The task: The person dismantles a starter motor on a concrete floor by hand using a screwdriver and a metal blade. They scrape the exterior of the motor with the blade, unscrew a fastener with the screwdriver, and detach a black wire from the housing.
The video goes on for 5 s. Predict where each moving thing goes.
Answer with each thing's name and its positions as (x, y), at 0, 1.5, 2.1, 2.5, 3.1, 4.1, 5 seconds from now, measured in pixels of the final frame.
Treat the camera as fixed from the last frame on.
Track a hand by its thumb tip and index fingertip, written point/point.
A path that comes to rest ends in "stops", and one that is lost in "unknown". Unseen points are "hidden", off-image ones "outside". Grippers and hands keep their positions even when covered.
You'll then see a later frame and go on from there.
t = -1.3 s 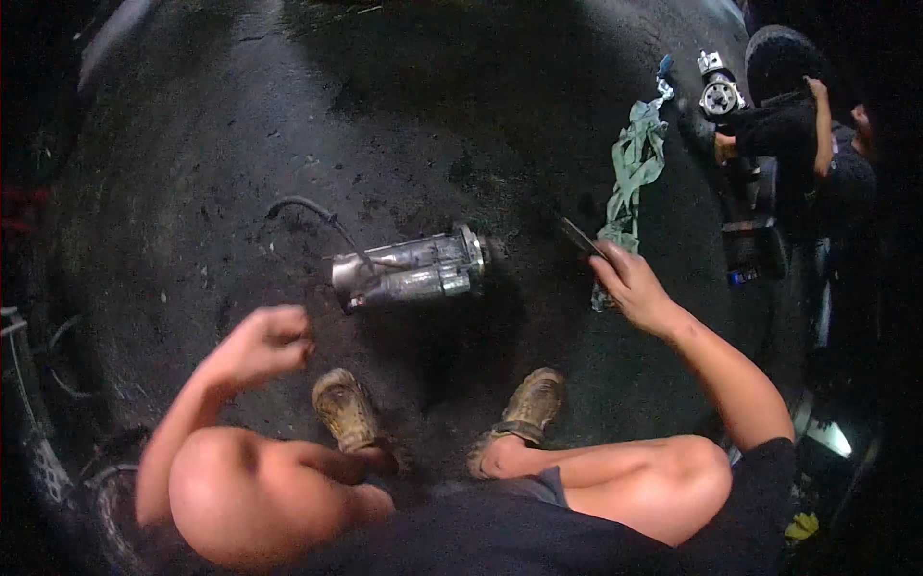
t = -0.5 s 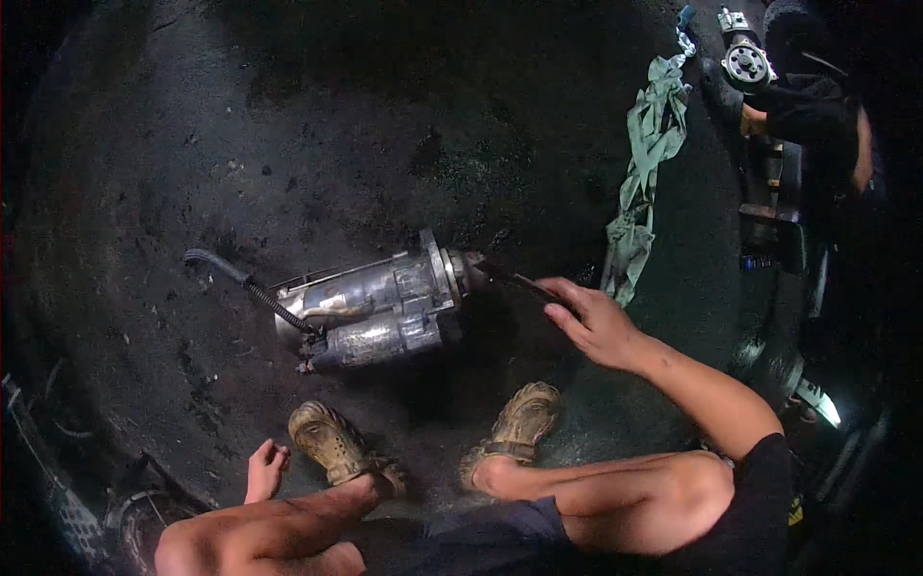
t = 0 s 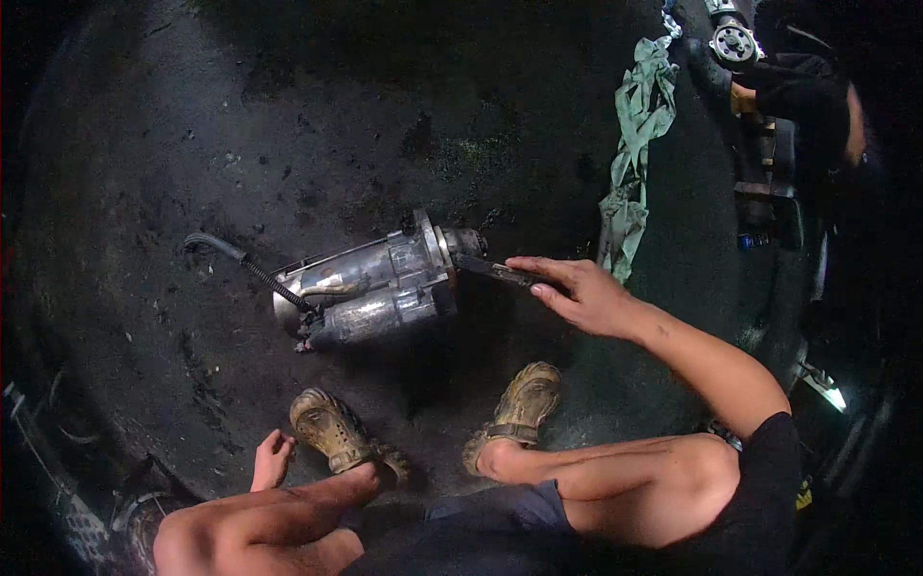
flat metal scraper blade: (499, 271) (527, 266) (474, 231) (451, 218) (444, 247) (457, 206) (467, 208)
left hand: (291, 438)/(289, 446) (248, 411)/(248, 410) (222, 371)/(221, 364) (257, 370)/(257, 360) (258, 381)/(260, 376) (269, 383)/(269, 377) (274, 382)/(274, 377)
right hand: (536, 290)/(512, 260) (548, 296)/(527, 257) (525, 245)/(511, 221) (490, 220)/(471, 196) (458, 277)/(459, 238) (432, 216)/(443, 203) (453, 198)/(464, 194)

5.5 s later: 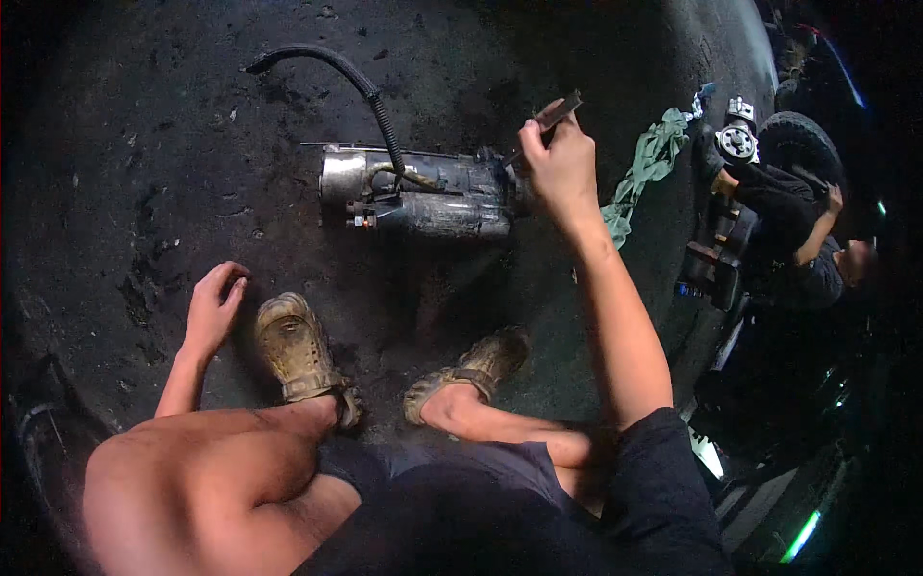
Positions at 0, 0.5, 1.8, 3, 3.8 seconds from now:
flat metal scraper blade: (547, 122) (549, 145) (550, 170) (540, 190) (537, 193)
right hand: (527, 122)/(540, 123) (548, 128)/(553, 136) (549, 154)/(550, 162) (551, 176)/(552, 183) (539, 181)/(544, 186)

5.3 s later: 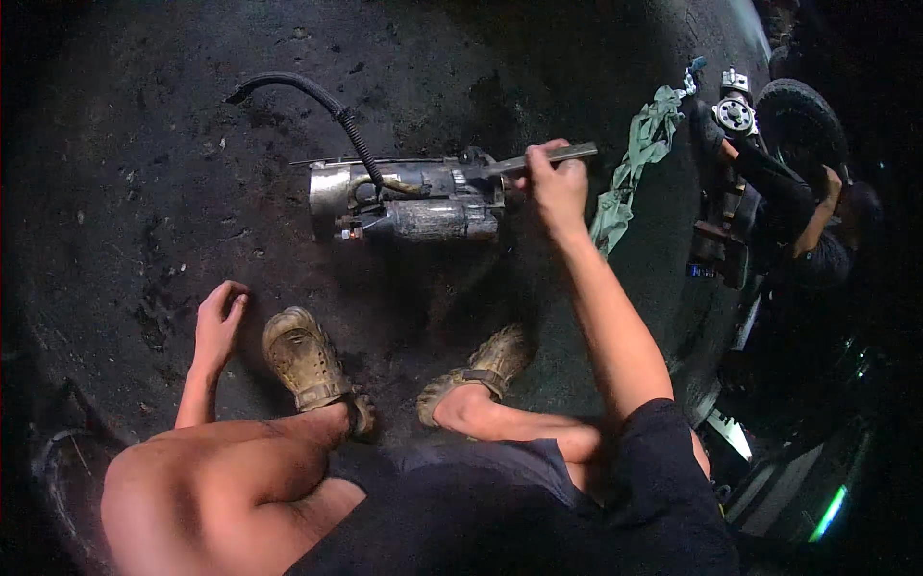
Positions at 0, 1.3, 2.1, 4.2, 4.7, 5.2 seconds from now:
flat metal scraper blade: (529, 161) (540, 146) (540, 158) (433, 157) (414, 187) (399, 188)
left hand: (242, 297)/(240, 293) (239, 295)/(238, 292) (236, 292)/(236, 287) (396, 187)/(407, 145) (382, 208)/(412, 180) (373, 213)/(408, 182)
right hand: (532, 145)/(532, 153) (527, 134)/(537, 140) (538, 143)/(541, 154) (447, 180)/(436, 159) (645, 239)/(641, 220) (648, 267)/(650, 253)

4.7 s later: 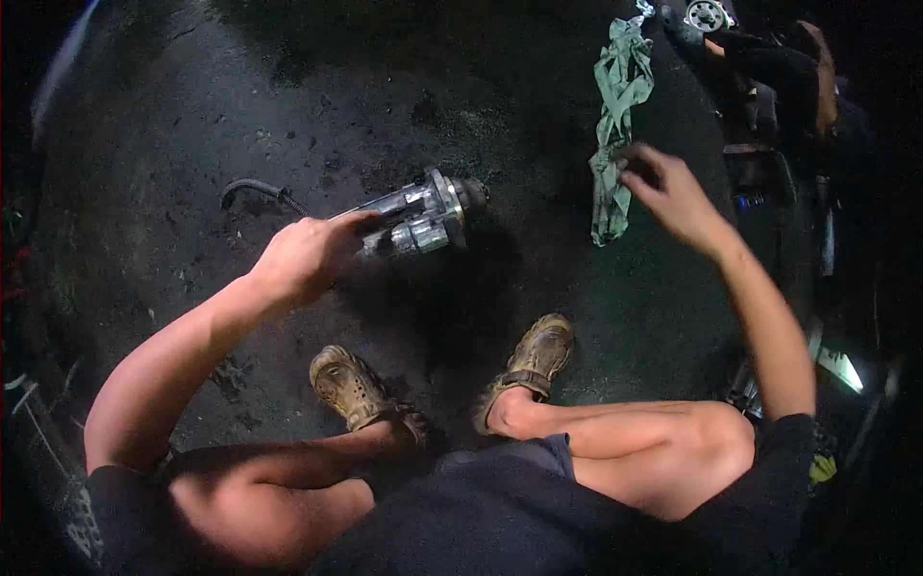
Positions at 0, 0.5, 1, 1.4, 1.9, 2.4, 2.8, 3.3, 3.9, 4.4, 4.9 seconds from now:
flat metal scraper blade: (368, 225) (355, 230) (380, 217) (378, 226) (386, 211) (395, 162) (409, 119) (408, 133) (407, 139) (397, 140) (373, 186)
left hand: (345, 250)/(366, 220) (340, 256)/(362, 222) (358, 246)/(377, 215) (375, 241)/(387, 215) (375, 227)/(382, 206) (406, 175)/(401, 157) (418, 148)/(403, 129) (423, 136)/(411, 132) (421, 143)/(405, 138) (412, 154)/(392, 146) (369, 187)/(373, 179)
right hand: (620, 184)/(613, 166) (672, 215)/(671, 198) (701, 214)/(700, 208) (700, 217)/(699, 210) (685, 208)/(685, 204) (663, 183)/(664, 177) (674, 199)/(676, 192) (683, 200)/(682, 194) stops

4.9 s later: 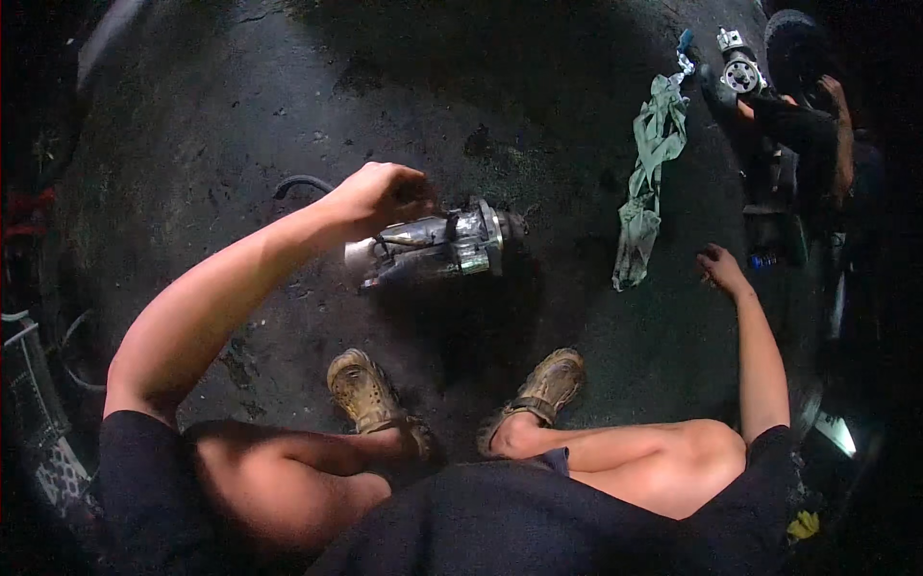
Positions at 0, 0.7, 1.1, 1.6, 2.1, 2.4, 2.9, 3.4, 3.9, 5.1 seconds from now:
flat metal scraper blade: (427, 204) (417, 242) (416, 243) (417, 250) (430, 229) (428, 228) (379, 165) (192, 278) (284, 260) (386, 286)
starter motor with black cable: (430, 248) (430, 248) (430, 248) (430, 248) (430, 248) (430, 248) (430, 248) (423, 246) (433, 287) (443, 302)
left hand: (424, 205)/(427, 197) (407, 255)/(415, 238) (409, 253)/(412, 239) (408, 259)/(413, 242) (416, 244)/(420, 230) (409, 244)/(415, 231) (366, 183)/(365, 164) (185, 303)/(183, 289) (272, 275)/(277, 253) (351, 305)/(381, 280)
right hand: (700, 257)/(699, 250) (699, 258)/(701, 248) (696, 254)/(699, 246) (698, 250)/(699, 245) (697, 251)/(698, 244) (697, 249)/(700, 240) (631, 215)/(635, 207) (313, 223)/(337, 218) (342, 367)/(368, 355) (371, 410)/(383, 390)

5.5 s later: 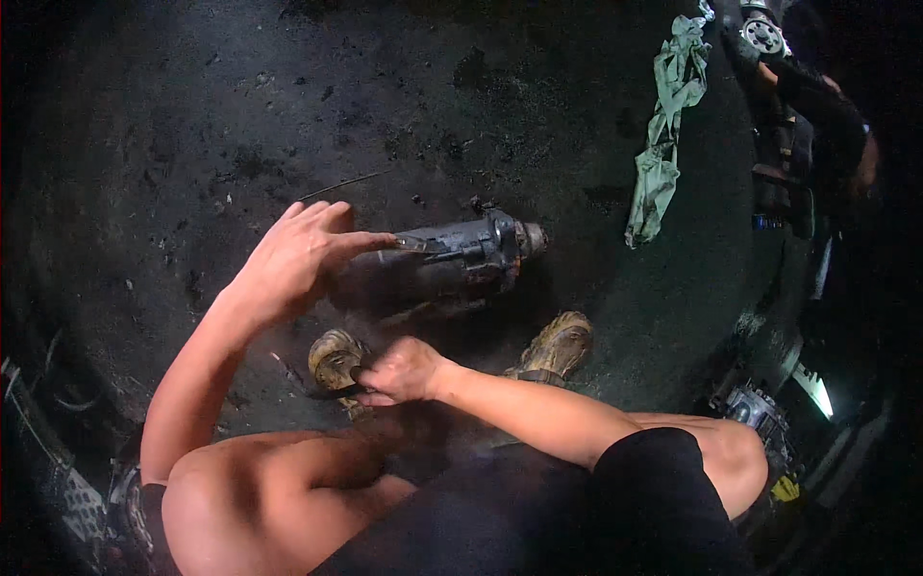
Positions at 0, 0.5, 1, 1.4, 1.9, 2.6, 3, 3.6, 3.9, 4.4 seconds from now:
flat metal scraper blade: (398, 246) (412, 240) (395, 238) (416, 231) (439, 227) (423, 227) (427, 232) (440, 230) (442, 243) (336, 155)
left hand: (335, 256)/(383, 235) (346, 260)/(394, 234) (332, 259)/(383, 229) (369, 242)/(407, 218) (382, 241)/(430, 215) (365, 235)/(412, 215) (379, 232)/(412, 219) (394, 241)/(438, 215) (398, 264)/(430, 233) (321, 182)/(325, 153)

